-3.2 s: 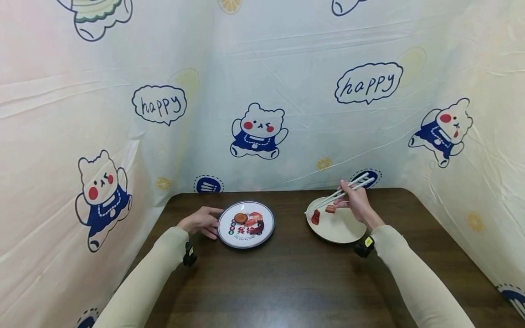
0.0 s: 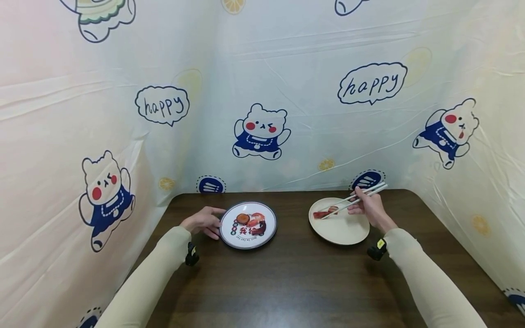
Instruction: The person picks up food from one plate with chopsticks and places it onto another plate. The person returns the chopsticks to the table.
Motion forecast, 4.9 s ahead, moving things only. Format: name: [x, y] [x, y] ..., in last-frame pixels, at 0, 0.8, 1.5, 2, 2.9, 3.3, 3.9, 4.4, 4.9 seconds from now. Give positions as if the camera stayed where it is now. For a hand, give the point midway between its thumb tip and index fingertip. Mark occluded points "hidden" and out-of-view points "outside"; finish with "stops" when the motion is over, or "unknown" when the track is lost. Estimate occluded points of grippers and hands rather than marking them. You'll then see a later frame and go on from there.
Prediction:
pale green chopsticks: [354, 200] [351, 201] [353, 201] [357, 193] [352, 188] [349, 185] [343, 184] [337, 184] [330, 183]
long red meat slice: [322, 214] [322, 214] [323, 213] [325, 207] [323, 204] [320, 203] [315, 203] [310, 202] [304, 202]
right hand: [347, 192] [345, 193] [349, 191] [350, 187] [346, 180] [341, 178] [335, 177] [330, 177] [323, 176]

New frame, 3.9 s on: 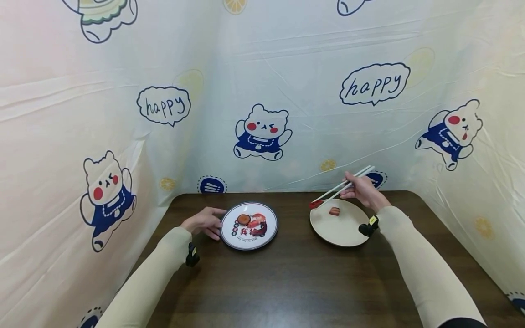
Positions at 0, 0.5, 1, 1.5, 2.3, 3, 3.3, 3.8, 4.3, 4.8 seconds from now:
pale green chopsticks: [345, 185] [338, 185] [331, 184] [324, 186] [315, 187] [308, 189] [303, 192] [297, 194] [293, 194] [287, 198]
long red meat slice: [317, 204] [312, 203] [306, 203] [299, 205] [290, 208] [284, 210] [279, 213] [272, 216] [268, 218] [262, 221]
right hand: [337, 178] [332, 178] [324, 177] [318, 179] [308, 180] [301, 182] [296, 184] [290, 187] [286, 187] [280, 189]

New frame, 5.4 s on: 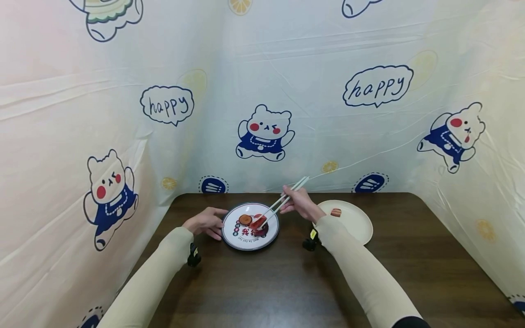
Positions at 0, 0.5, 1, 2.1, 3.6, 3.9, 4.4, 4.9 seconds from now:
pale green chopsticks: [283, 200] [277, 204] [273, 208] [272, 211] [284, 206] [290, 204] [299, 202] [309, 201]
long red meat slice: [258, 223] [253, 228] [248, 232] [248, 235] stops
right hand: [275, 192] [269, 195] [264, 199] [264, 201] [279, 195] [284, 195] [292, 193] [303, 193]

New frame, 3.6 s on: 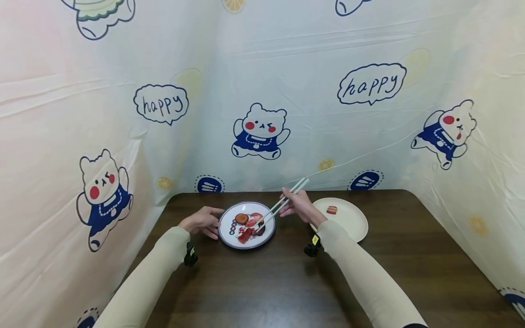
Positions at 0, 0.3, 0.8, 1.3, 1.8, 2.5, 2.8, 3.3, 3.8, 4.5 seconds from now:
pale green chopsticks: [281, 204] [286, 203] [295, 201] [305, 199] [316, 197] [336, 196] [343, 194] [350, 194] [358, 195] [374, 200]
right hand: [275, 194] [280, 193] [288, 192] [298, 191] [311, 188] [331, 188] [338, 187] [346, 187] [354, 188] [369, 192]

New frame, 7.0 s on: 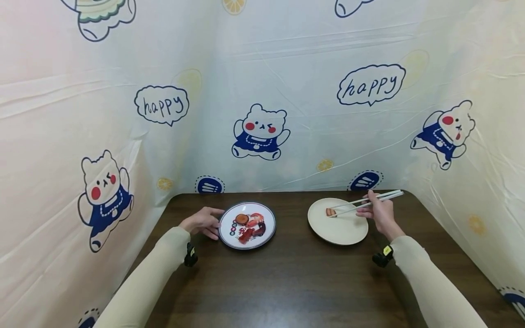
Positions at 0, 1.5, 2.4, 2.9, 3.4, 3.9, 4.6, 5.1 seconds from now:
pale green chopsticks: [367, 203] [365, 203] [364, 199] [359, 193] [353, 189] [348, 186] [337, 185] [330, 186]
small striped pork belly chunk: [331, 212] [330, 213] [327, 207] [325, 203] [321, 202] [317, 202] [310, 205] [304, 207]
right hand: [361, 194] [360, 195] [358, 192] [354, 187] [349, 182] [343, 178] [331, 177] [324, 178]

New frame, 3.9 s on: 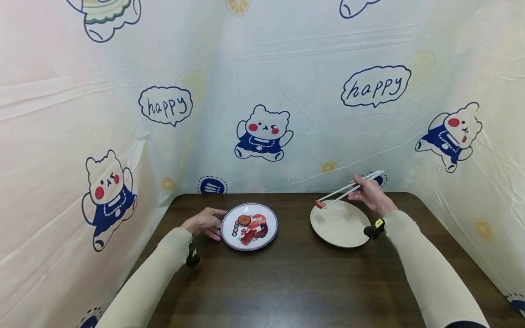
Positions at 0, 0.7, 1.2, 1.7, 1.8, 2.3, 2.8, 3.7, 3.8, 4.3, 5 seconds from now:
pale green chopsticks: [351, 188] [340, 187] [333, 188] [326, 189] [323, 189] [316, 191] [310, 192] [305, 192] [303, 193] [297, 193] [286, 197]
small striped pork belly chunk: [320, 204] [312, 206] [307, 208] [300, 210] [299, 210] [292, 213] [286, 214] [280, 214] [277, 215] [270, 216] [260, 219]
right hand: [346, 180] [334, 179] [327, 180] [320, 181] [318, 182] [311, 182] [305, 184] [298, 184] [296, 184] [291, 184] [280, 188]

